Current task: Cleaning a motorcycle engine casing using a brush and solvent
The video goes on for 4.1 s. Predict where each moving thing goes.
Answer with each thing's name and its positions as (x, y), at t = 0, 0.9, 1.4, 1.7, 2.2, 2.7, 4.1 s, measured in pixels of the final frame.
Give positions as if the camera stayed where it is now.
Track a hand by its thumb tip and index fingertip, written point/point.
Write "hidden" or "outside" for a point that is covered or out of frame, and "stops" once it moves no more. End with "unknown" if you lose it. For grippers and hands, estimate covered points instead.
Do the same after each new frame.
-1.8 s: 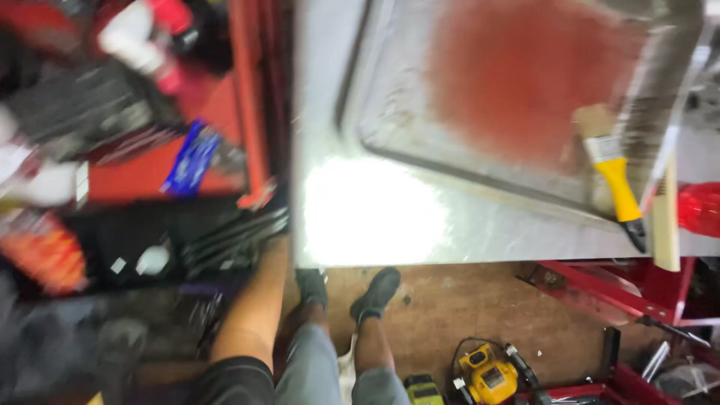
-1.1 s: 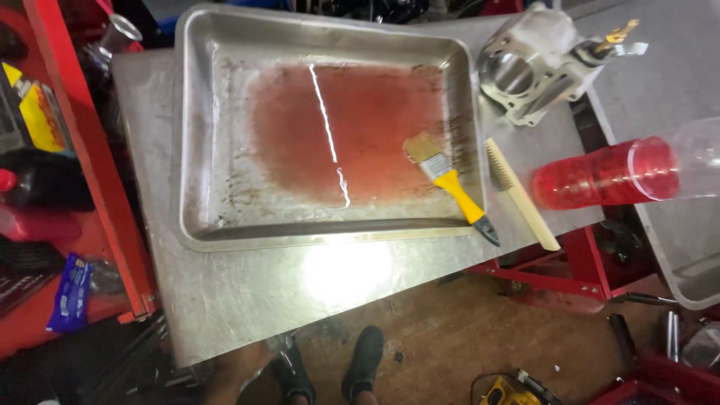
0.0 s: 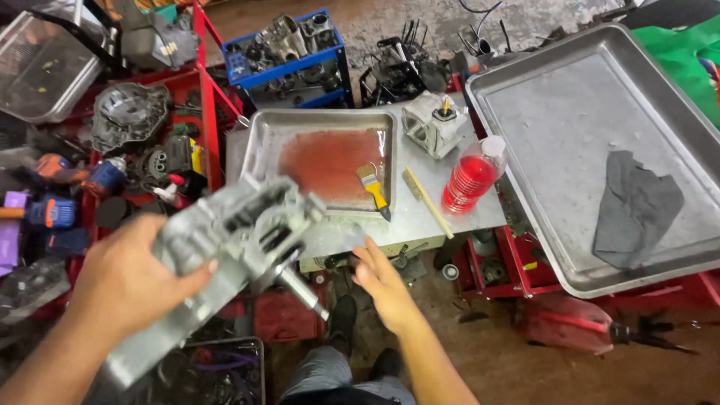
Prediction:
grey engine casing with crankshaft: (231, 247) (294, 134) (291, 141) (288, 134) stops
yellow-handled paintbrush: (375, 190) (375, 190) (368, 179) (373, 178) (353, 188) (285, 174) (278, 171)
left hand: (209, 271)/(171, 240) (291, 111)/(285, 104) (289, 110)/(280, 109) (283, 106)/(269, 111) (291, 111)/(279, 109) (280, 111)/(266, 118) (286, 115)/(274, 114)
right hand: (363, 268)/(368, 240) (363, 123)/(345, 134) (356, 195)/(374, 181) (380, 190)/(382, 185) (346, 181)/(350, 182) (279, 172)/(282, 171) (265, 164)/(272, 157)

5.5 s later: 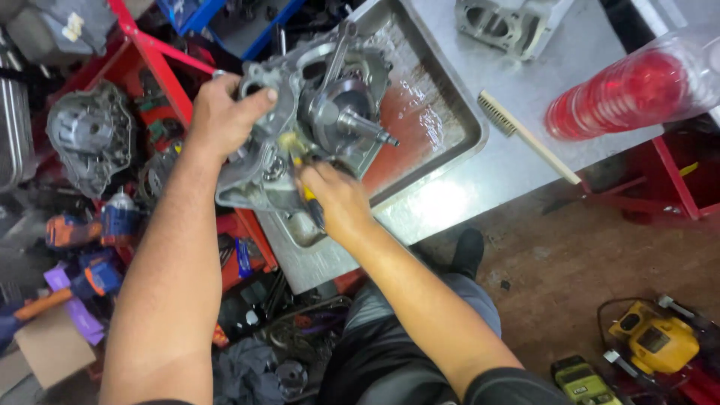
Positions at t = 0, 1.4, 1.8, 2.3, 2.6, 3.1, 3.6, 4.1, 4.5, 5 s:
yellow-handled paintbrush: (304, 180) (312, 193) (321, 189) (343, 187) (331, 194) (326, 204) (334, 203) (359, 192) (387, 174) (351, 199)
left hand: (271, 94)/(253, 106) (293, 97)/(268, 97) (290, 101)/(262, 102) (296, 100)/(265, 88) (304, 96)/(271, 76) (300, 103)/(268, 95) (299, 101)/(265, 98) (292, 101)/(264, 96) (295, 101)/(267, 96) (296, 103)/(268, 101)
right hand: (301, 187)/(304, 185) (304, 203)/(303, 195) (306, 191)/(308, 181) (337, 189)/(344, 186) (326, 200)/(326, 197) (317, 205)/(323, 207) (334, 202)/(326, 206) (367, 202)/(365, 192) (380, 179)/(380, 168) (357, 201)/(353, 197)

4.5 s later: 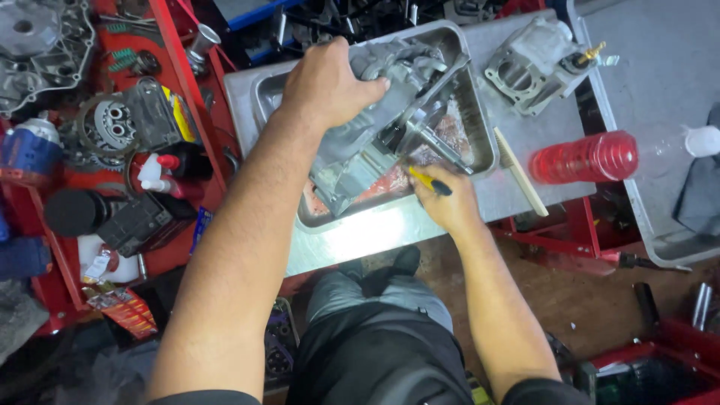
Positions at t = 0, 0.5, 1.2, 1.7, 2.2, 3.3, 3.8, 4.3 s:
yellow-handled paintbrush: (421, 177) (378, 193) (372, 192) (364, 183) (364, 173) (389, 168) (380, 169) (443, 197)
left hand: (388, 84)/(347, 69) (390, 85)/(350, 74) (391, 84)/(349, 66) (387, 80)/(356, 70) (385, 76)/(350, 65) (376, 73)/(338, 59) (377, 78)/(339, 63) (382, 75)/(344, 60)
right hand: (413, 180)/(414, 170) (382, 196)/(382, 191) (364, 185)/(362, 179) (354, 186)/(352, 175) (356, 178)/(356, 169) (379, 152)/(381, 140) (377, 160)/(378, 158) (434, 192)/(440, 180)

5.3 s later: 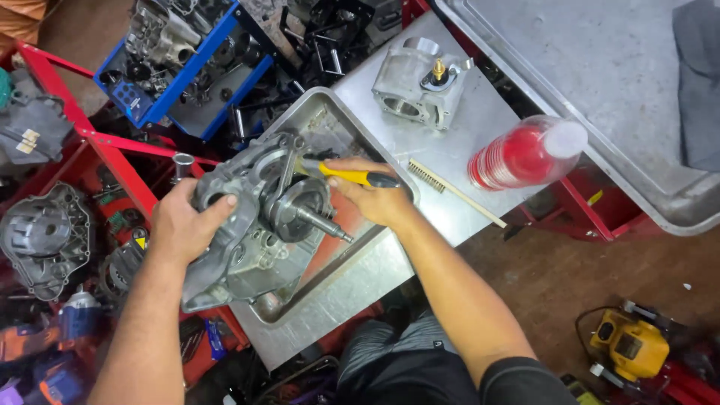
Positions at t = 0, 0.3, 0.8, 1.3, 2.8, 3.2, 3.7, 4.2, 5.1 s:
grey engine casing with crankshaft: (257, 219) (259, 222) (261, 219) (263, 222) (248, 221) (242, 220) (242, 217) (244, 215) (250, 216)
yellow-handled paintbrush: (343, 174) (347, 169) (346, 179) (349, 169) (333, 283) (322, 265) (337, 219) (321, 229) (312, 257)
left hand: (236, 200)/(210, 192) (231, 206)/(204, 195) (235, 207)/(207, 196) (231, 205)/(204, 200) (212, 195)/(195, 195) (203, 191)/(187, 189) (205, 189)/(190, 187) (210, 188)/(197, 183) (214, 193)/(202, 186)
right hand: (330, 181)/(325, 165) (338, 174)/(333, 165) (335, 182)/(330, 170) (342, 176)/(338, 164) (325, 268)/(334, 274) (322, 286)/(325, 290) (330, 231)/(334, 232) (317, 242)/(319, 240) (308, 278)/(315, 277)

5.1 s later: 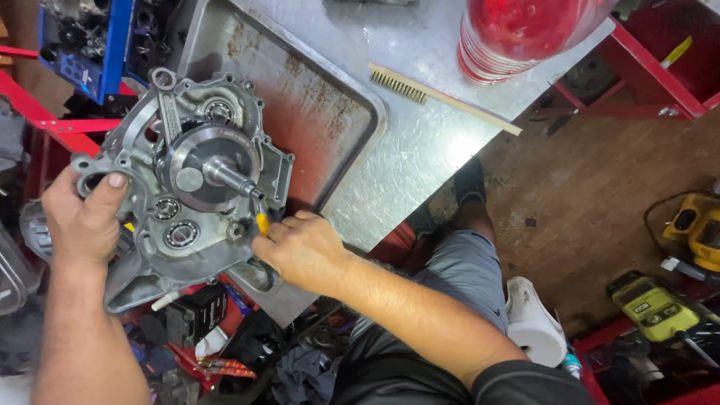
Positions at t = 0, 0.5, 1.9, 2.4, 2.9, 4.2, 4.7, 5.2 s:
grey engine casing with crankshaft: (186, 189) (195, 185) (196, 182) (201, 185) (206, 185) (204, 180) (207, 172) (197, 176)
yellow-handled paintbrush: (263, 225) (202, 260) (215, 256) (254, 226) (242, 262) (279, 231) (288, 223) (313, 162)
left hand: (118, 176)/(113, 167) (121, 173)/(117, 165) (129, 173)/(115, 183) (136, 174)/(120, 177) (135, 175)/(120, 181) (137, 172)/(122, 170) (140, 156)/(131, 157) (128, 153)/(136, 168)
right hand: (264, 251)/(270, 248) (211, 274)/(196, 280) (229, 273)/(211, 267) (259, 238)/(253, 237) (253, 272)/(240, 271) (285, 255)/(290, 252) (297, 244)/(292, 240) (314, 179)/(310, 164)

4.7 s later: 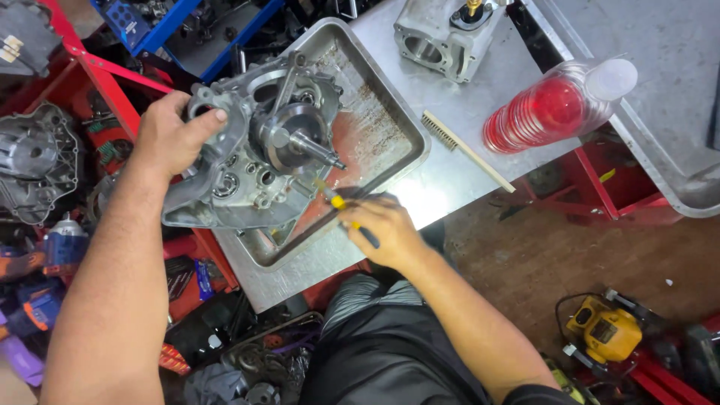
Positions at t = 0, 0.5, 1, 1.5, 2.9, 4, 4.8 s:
yellow-handled paintbrush: (342, 207) (377, 172) (374, 170) (371, 175) (376, 184) (377, 163) (377, 163)
left hand: (224, 118)/(203, 115) (216, 111)/(205, 126) (206, 124)/(201, 137) (195, 130)/(203, 145) (201, 117)/(201, 107) (233, 229)/(232, 236) (319, 263)/(310, 258)
right hand: (345, 225)/(339, 222) (375, 180)/(375, 169) (373, 180)/(372, 164) (366, 186)/(366, 169) (372, 201)/(374, 176) (331, 88)/(338, 79) (339, 173)/(334, 183)

